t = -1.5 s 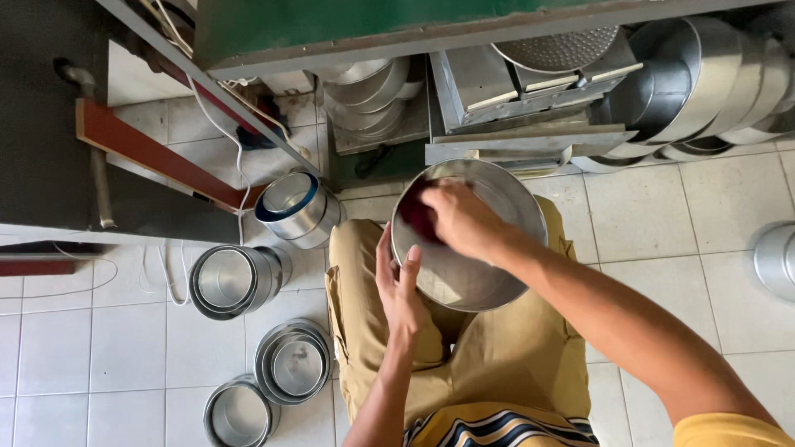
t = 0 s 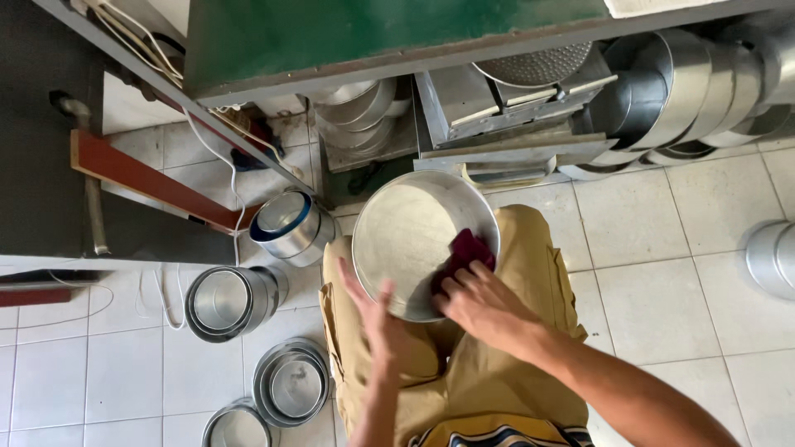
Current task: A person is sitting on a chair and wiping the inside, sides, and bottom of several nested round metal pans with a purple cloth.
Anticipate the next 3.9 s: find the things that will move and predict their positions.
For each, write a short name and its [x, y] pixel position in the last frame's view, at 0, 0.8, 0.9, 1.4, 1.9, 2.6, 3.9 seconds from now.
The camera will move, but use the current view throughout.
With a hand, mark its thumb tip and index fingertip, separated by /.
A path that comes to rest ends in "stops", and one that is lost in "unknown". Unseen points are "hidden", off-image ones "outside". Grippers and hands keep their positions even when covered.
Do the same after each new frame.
round metal pan: [426, 246] [444, 263] [454, 263] [462, 254] [460, 263] [452, 252] [453, 241]
purple cloth: [465, 258] [479, 232] [476, 217] [470, 204] [433, 226] [403, 266] [420, 287]
left hand: [400, 286]/[338, 263] [384, 269]/[385, 250] [391, 272]/[393, 254] [401, 275]/[389, 254] [383, 279]/[392, 252] [367, 270]/[382, 250] [386, 262]/[382, 239]
right hand: [457, 312]/[457, 310] [479, 277]/[483, 278] [468, 259]/[471, 257] [449, 235]/[444, 229] [433, 263]/[409, 253] [418, 309]/[418, 311] [407, 288]/[415, 293]

